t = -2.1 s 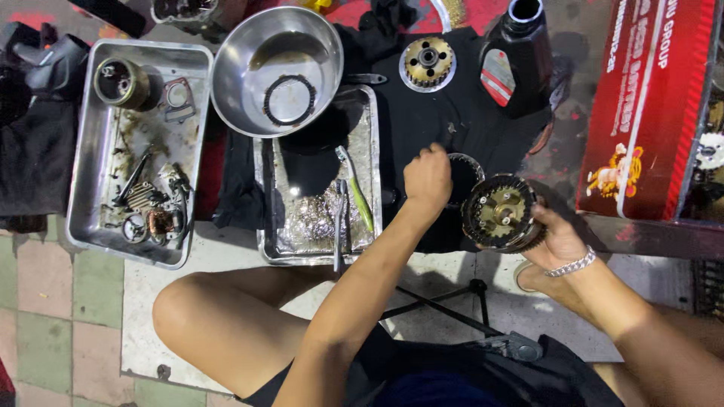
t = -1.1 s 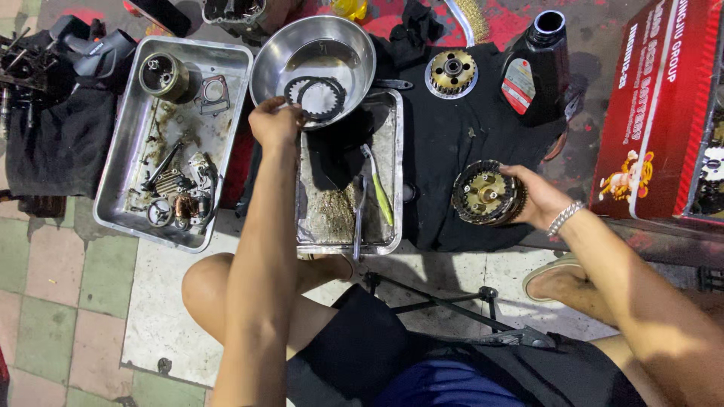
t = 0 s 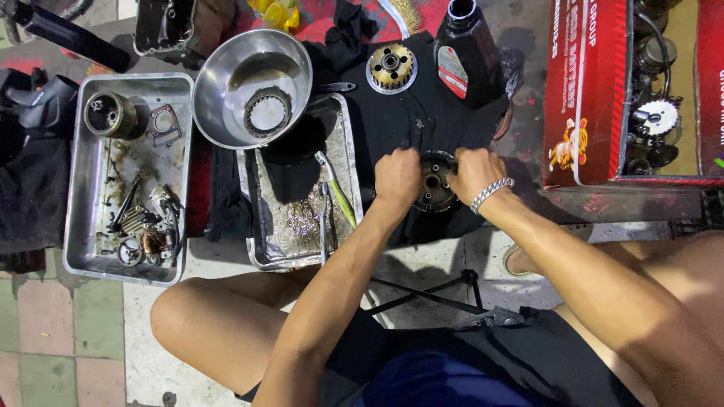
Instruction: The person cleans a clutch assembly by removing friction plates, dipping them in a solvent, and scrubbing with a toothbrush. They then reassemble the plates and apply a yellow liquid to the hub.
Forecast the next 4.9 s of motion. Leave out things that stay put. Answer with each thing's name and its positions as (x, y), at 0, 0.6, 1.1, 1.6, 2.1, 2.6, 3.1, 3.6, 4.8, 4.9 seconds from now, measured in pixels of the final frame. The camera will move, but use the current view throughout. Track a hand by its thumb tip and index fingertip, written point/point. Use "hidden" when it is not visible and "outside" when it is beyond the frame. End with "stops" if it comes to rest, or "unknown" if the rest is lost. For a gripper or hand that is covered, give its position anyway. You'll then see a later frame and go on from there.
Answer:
dark clutch plate ring: hidden hidden hidden hidden hidden hidden hidden (439, 173) (465, 163) (431, 175)
toothed clutch inner hub: (433, 182) (436, 178) (435, 179) (434, 177) (433, 169) (435, 164) (429, 164) (429, 169) (429, 179) (425, 181)
left hand: (414, 166)/(412, 165) (418, 154)/(418, 148) (423, 153)/(427, 150) (423, 150)/(426, 143) (426, 200)/(434, 188) (444, 205)/(445, 183) (459, 192)/(446, 182) (446, 204)/(446, 182) (451, 159)/(448, 148) (426, 157)/(424, 150)
right hand: (449, 174)/(459, 163) (453, 169)/(461, 156) (458, 168)/(458, 153) (455, 165)/(460, 150) (438, 210)/(452, 133) (443, 207)/(469, 131) (447, 194)/(466, 136) (444, 206)/(456, 151) (432, 218)/(454, 154) (430, 215)/(453, 156)

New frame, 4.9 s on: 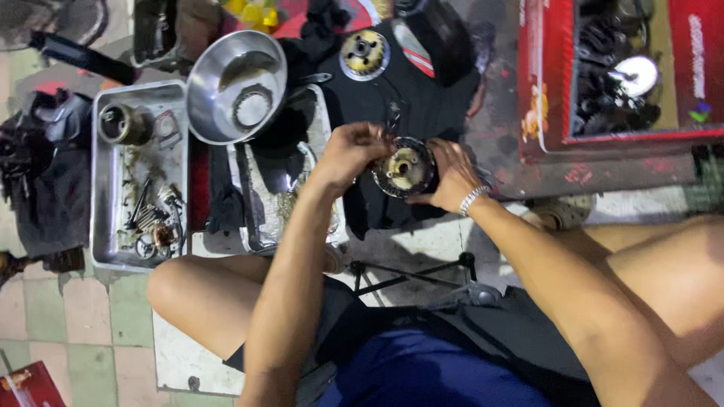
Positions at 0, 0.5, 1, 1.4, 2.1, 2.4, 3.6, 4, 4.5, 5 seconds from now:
black friction plate ring: (252, 106) (252, 106) (264, 108) (264, 117) (351, 40) (366, 58) stops
dark clutch plate ring: (382, 158) (240, 90) (266, 107) (267, 118) (353, 41) (367, 59) stops
left hand: (386, 143)/(385, 136) (239, 101)/(238, 93) (275, 128)/(268, 120) (271, 122)/(275, 128) (350, 50)/(355, 42) (360, 79)/(367, 68) (438, 177)/(422, 171) (428, 172)/(418, 165) (395, 194)/(391, 181) (378, 189)/(383, 174)
right hand: (410, 201)/(429, 141) (412, 204)/(427, 144) (411, 205)/(424, 145) (414, 205)/(427, 147) (413, 206)/(426, 147) (412, 204)/(426, 144) (438, 175)/(431, 142) (431, 174)/(430, 142) (426, 152)/(402, 162) (416, 181)/(411, 136)

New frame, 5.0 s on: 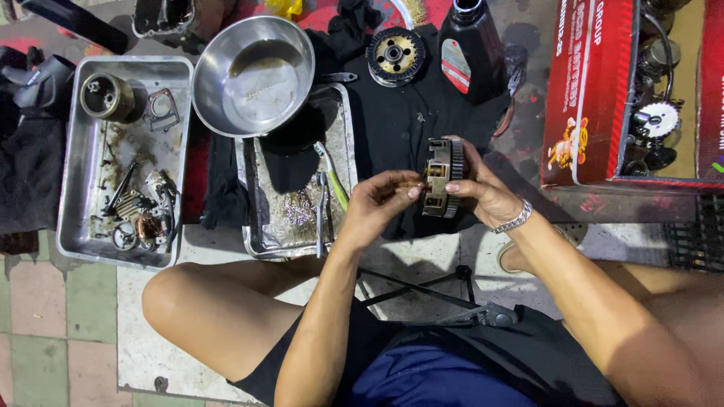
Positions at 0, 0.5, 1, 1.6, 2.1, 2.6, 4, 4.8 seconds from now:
round metal clutch basket with gear rim: (442, 177) (439, 188) (448, 185) (446, 183) (443, 185) (441, 185) (430, 201) (422, 202)
stack of dark clutch plates: (429, 177) (395, 182) (374, 186) (400, 190) (404, 191) (403, 193) (390, 196) (388, 198)
left hand: (414, 193)/(416, 178) (427, 214)/(407, 198) (404, 190)/(386, 171) (434, 206)/(432, 186) (435, 210)/(429, 201) (433, 217)/(424, 207) (416, 201)/(415, 198) (424, 209)/(408, 207)
right hand: (451, 189)/(444, 142) (447, 202)/(434, 151) (472, 181)/(437, 172) (455, 182)/(439, 163) (453, 188)/(433, 158) (451, 195)/(434, 152) (438, 246)/(429, 155) (420, 246)/(420, 164)

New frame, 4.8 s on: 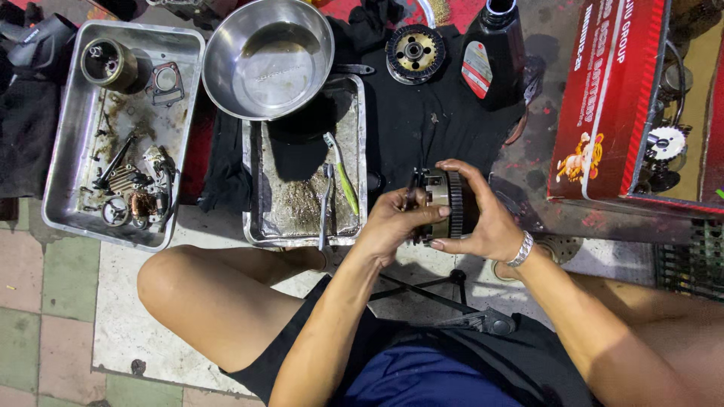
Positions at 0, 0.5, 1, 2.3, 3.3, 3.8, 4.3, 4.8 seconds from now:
round metal clutch basket with gear rim: (442, 205) (481, 182) (494, 172) (457, 193) (448, 206) (487, 185) (488, 186) (482, 184)
stack of dark clutch plates: (415, 198) (399, 132) (419, 44) (422, 54) stops
toothed clutch inner hub: hidden (475, 181) (498, 165) (447, 188) (429, 198) (387, 158) (411, 94) (418, 48)
left hand: (445, 211)/(427, 208) (416, 137)/(406, 139) (414, 70)/(417, 52) (446, 234)/(441, 214) (447, 209)/(425, 175) (382, 148)/(391, 148) (413, 101)/(398, 78) (415, 56)/(418, 24)
right hand: (435, 248)/(445, 166) (496, 189)/(498, 150) (544, 169)/(498, 147) (481, 182)/(457, 164) (462, 201)/(445, 164) (533, 161)/(478, 147) (538, 155)/(471, 157) (530, 161)/(485, 159)

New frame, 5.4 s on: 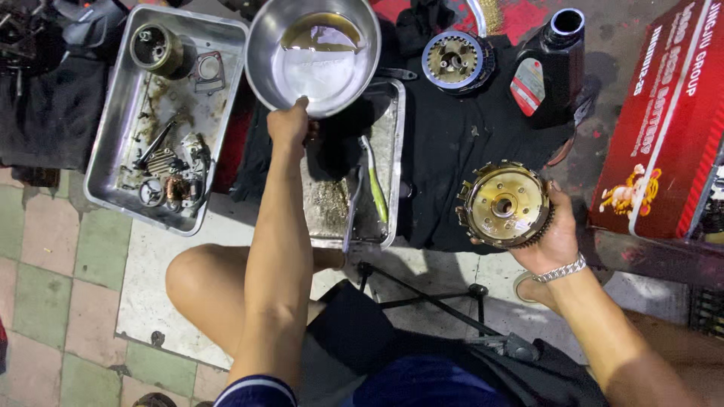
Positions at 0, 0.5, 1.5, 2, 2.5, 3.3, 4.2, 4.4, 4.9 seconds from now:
round metal clutch basket with gear rim: (505, 206) (496, 215) (514, 203) (514, 202) (512, 199) (511, 199) (517, 198) (532, 207) (537, 218)
round steel bowl: (312, 54) (304, 62) (315, 126) (317, 122) (318, 122) (317, 123) (289, 119) (378, 125) (502, 150)
left hand: (303, 96)/(301, 118) (291, 108)/(303, 114) (278, 176)/(237, 140) (277, 174)/(237, 140) (278, 171)/(238, 137) (274, 171)/(237, 137) (265, 176)/(273, 170) (323, 175)/(334, 180) (450, 197)/(457, 201)
right hand: (553, 183)/(503, 179) (546, 192)/(494, 186) (563, 189)/(510, 171) (562, 186)/(511, 169) (563, 183)/(510, 167) (559, 182)/(506, 168) (563, 179)/(513, 170) (580, 190)/(527, 178) (557, 226)/(554, 226)

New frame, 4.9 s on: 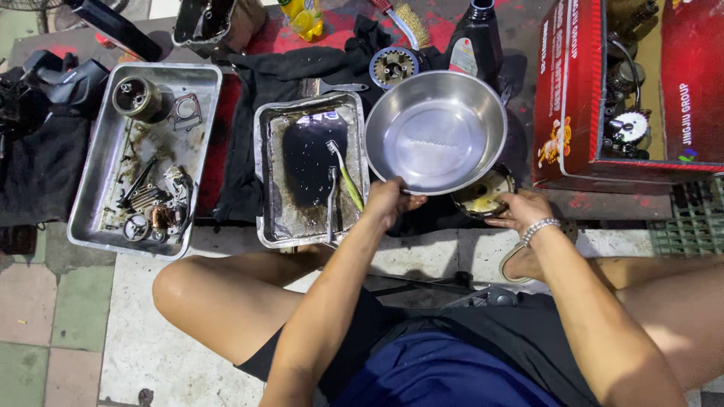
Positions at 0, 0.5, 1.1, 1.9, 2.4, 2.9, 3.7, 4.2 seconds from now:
round metal clutch basket with gear rim: (484, 194) (505, 200) (448, 162) (427, 163) stops
round steel bowl: (436, 132) (420, 139) (425, 143) stops
small black rag: hidden hidden hidden hidden hidden hidden (362, 221) (399, 210)
right hand: (500, 195)/(499, 198) (528, 205)/(528, 207) (467, 164)/(474, 150) (440, 141)/(451, 113) (432, 128)/(440, 100) (404, 113)/(377, 122) (365, 164)/(334, 172) (391, 181)/(390, 157)

